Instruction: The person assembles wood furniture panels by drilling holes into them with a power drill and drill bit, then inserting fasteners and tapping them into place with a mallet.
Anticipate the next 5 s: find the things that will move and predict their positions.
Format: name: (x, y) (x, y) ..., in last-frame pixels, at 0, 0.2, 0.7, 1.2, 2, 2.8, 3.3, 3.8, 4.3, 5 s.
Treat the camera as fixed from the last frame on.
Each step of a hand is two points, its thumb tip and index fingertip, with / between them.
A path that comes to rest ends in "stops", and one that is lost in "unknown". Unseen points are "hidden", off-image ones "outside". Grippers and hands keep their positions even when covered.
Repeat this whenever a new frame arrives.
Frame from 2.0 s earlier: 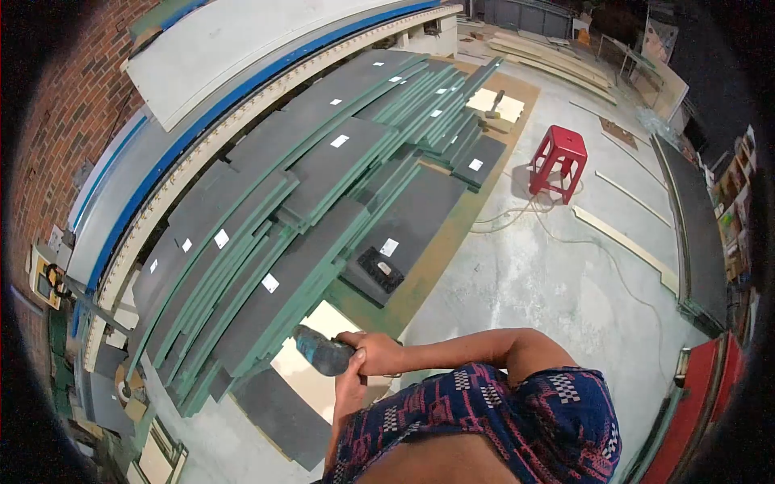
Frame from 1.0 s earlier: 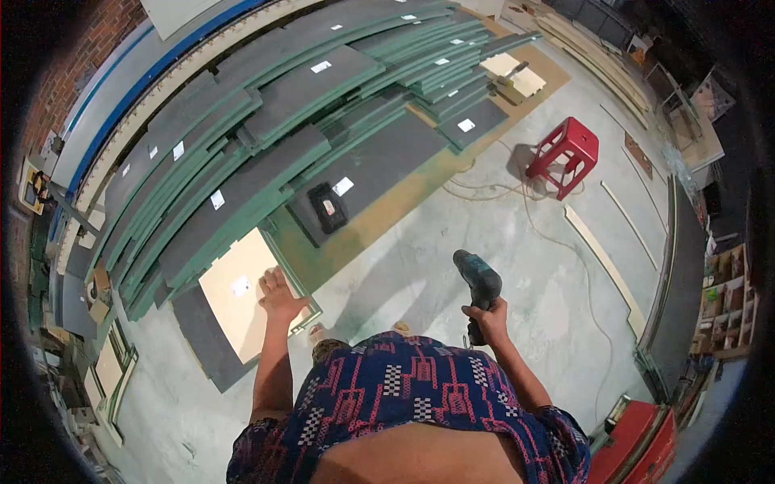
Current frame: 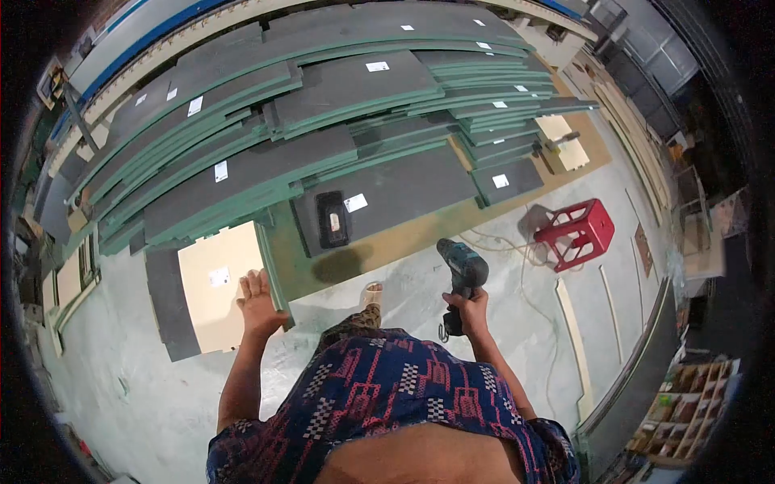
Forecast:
teal and black cordless drill: (464, 270) (472, 233) (496, 200) (502, 191) (495, 191) (459, 200) (459, 202) (460, 203) (442, 203) (424, 215)
left hand: (282, 312)/(262, 271) (290, 294)/(267, 264) (346, 279)/(319, 259) (418, 293)/(388, 281) (452, 257)/(433, 250) (479, 212)/(464, 218) (639, 181)/(628, 147) (604, 192)/(566, 156) (352, 251)/(317, 248) (348, 226)/(311, 215)
right hand: (448, 297)/(456, 290) (456, 257)/(463, 251) (487, 219)/(492, 214) (499, 210)/(501, 204) (492, 209)/(492, 203) (463, 218)/(461, 214) (461, 223)/(461, 214) (462, 223)/(462, 217) (445, 225)/(446, 217) (428, 235)/(426, 225)

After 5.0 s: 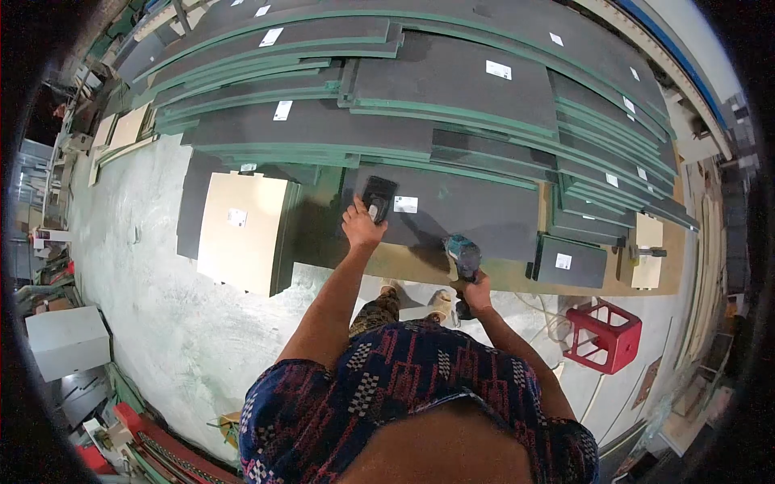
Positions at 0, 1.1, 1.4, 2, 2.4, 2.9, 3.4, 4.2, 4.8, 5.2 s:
teal and black cordless drill: (464, 260) (465, 262) (465, 259) (466, 259) (470, 258) (467, 260) (466, 259) (412, 249) (400, 248) (363, 237)
black plastic fastener tray: (377, 201) (377, 197) (379, 202) (374, 218) (279, 217) (229, 245) stops
left hand: (385, 226)/(353, 196) (389, 226)/(354, 194) (386, 224)/(360, 197) (383, 230)/(361, 208) (293, 243)/(268, 212) (238, 254)/(214, 236) (240, 258)/(214, 241) (393, 290)/(390, 272) (421, 264)/(422, 258) (379, 246)/(378, 242)
right hand: (453, 283)/(459, 271) (453, 284)/(460, 278) (452, 285)/(459, 279) (454, 284)/(460, 280) (458, 280)/(462, 277) (453, 283)/(459, 279) (452, 283)/(457, 278) (408, 271)/(415, 263) (401, 271)/(401, 262) (374, 257)/(372, 254)

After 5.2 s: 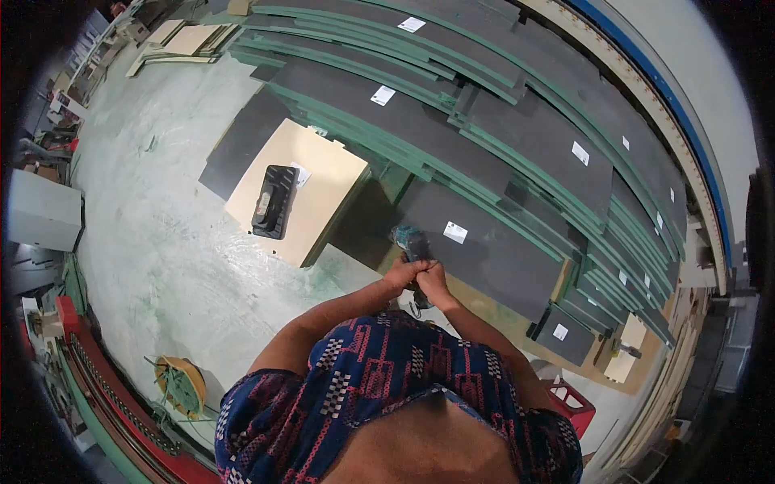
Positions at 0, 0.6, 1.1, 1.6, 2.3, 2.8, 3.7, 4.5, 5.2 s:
teal and black cordless drill: (413, 247) (406, 241) (433, 206) (430, 211) (480, 236) (484, 235) (530, 260) (530, 260) (563, 278)
left hand: (428, 262)/(422, 257) (424, 254)/(416, 249) (403, 265)/(398, 256) (394, 268)/(396, 270) (395, 267)/(395, 265) (397, 280)/(398, 276) (429, 290)/(429, 291) (440, 301)/(439, 300) (450, 293)/(448, 292)
right hand: (417, 270)/(414, 266) (411, 262)/(408, 261) (422, 229)/(429, 225) (420, 229)/(434, 220) (464, 251)/(471, 249) (472, 252)/(479, 250) (519, 272)/(524, 268) (518, 273)/(521, 270) (550, 284)/(554, 283)

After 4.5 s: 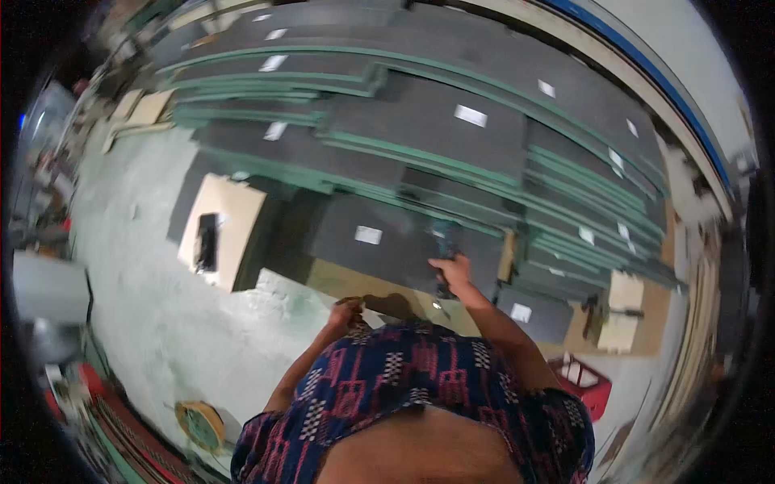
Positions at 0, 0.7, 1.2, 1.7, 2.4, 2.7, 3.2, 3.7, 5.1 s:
teal and black cordless drill: (446, 244) (497, 255) (491, 256) (491, 258) (494, 253) (467, 252) (489, 218) (539, 185) (487, 160)
left hand: (361, 303)/(361, 302) (369, 294)/(371, 294) (372, 288)/(373, 288) (368, 285)/(368, 285) (395, 278)/(393, 278) (462, 278)/(457, 274) (496, 245)/(502, 248) (546, 208)/(550, 213) (490, 183)/(495, 188)
right hand: (433, 261)/(440, 257) (480, 265)/(487, 262) (475, 268)/(484, 266) (476, 272)/(492, 271) (477, 268)/(486, 268) (460, 270)/(467, 266) (474, 250)/(481, 238) (527, 213)/(533, 205) (474, 192)/(479, 181)

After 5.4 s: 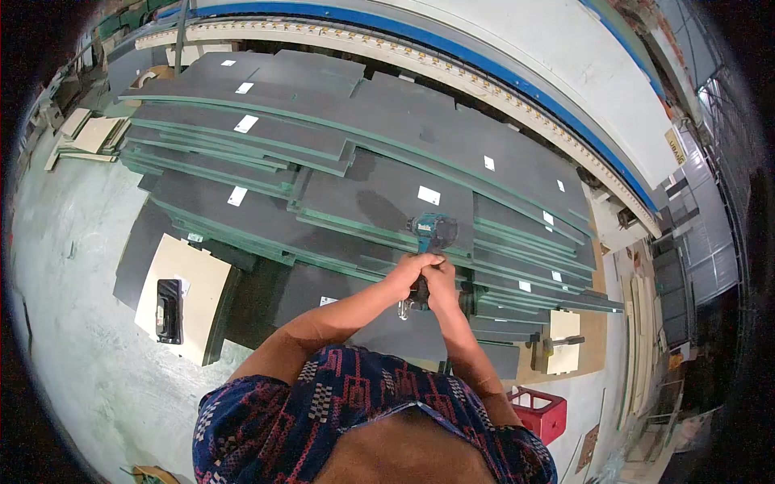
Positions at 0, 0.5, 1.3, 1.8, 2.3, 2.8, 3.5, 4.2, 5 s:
teal and black cordless drill: (431, 237) (429, 238) (382, 224) (374, 219) (323, 204) (327, 189) (334, 190) (401, 271) (509, 441)
left hand: (437, 258)/(439, 262) (435, 258)/(437, 262) (387, 245)/(392, 249) (379, 241)/(387, 245) (330, 222)/(340, 228) (334, 209)/(344, 211) (343, 208)/(351, 210) (405, 292)/(407, 293) (440, 278)/(449, 239)
right hand: (421, 266)/(425, 258) (418, 264)/(422, 259) (375, 256)/(378, 250) (368, 254)/(371, 245) (324, 239)/(328, 232) (327, 221)/(331, 214) (331, 223)/(338, 220) (384, 296)/(400, 283) (493, 444)/(495, 446)

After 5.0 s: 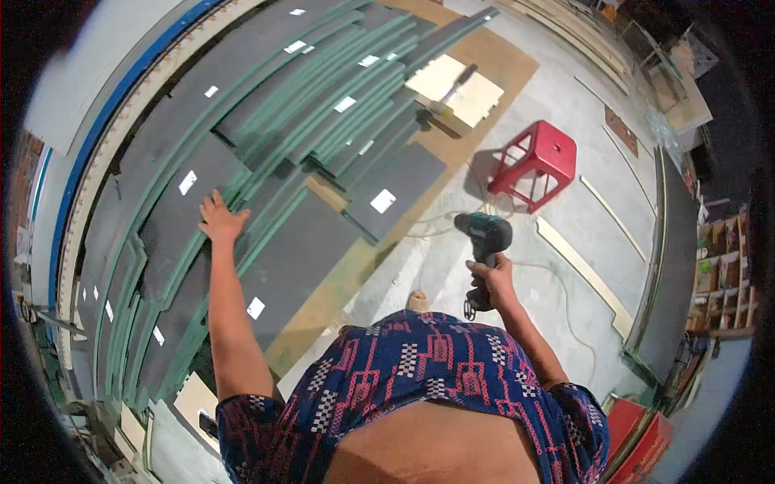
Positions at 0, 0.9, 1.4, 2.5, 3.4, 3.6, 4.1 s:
teal and black cordless drill: (486, 241) (493, 212) (462, 164) (447, 153) (429, 146) (420, 151) (403, 165)
right hand: (469, 263)/(479, 260) (481, 231)/(488, 228) (453, 182)/(461, 179) (440, 169)/(446, 168) (425, 162)/(432, 159) (418, 169)/(425, 166) (402, 183)/(408, 178)

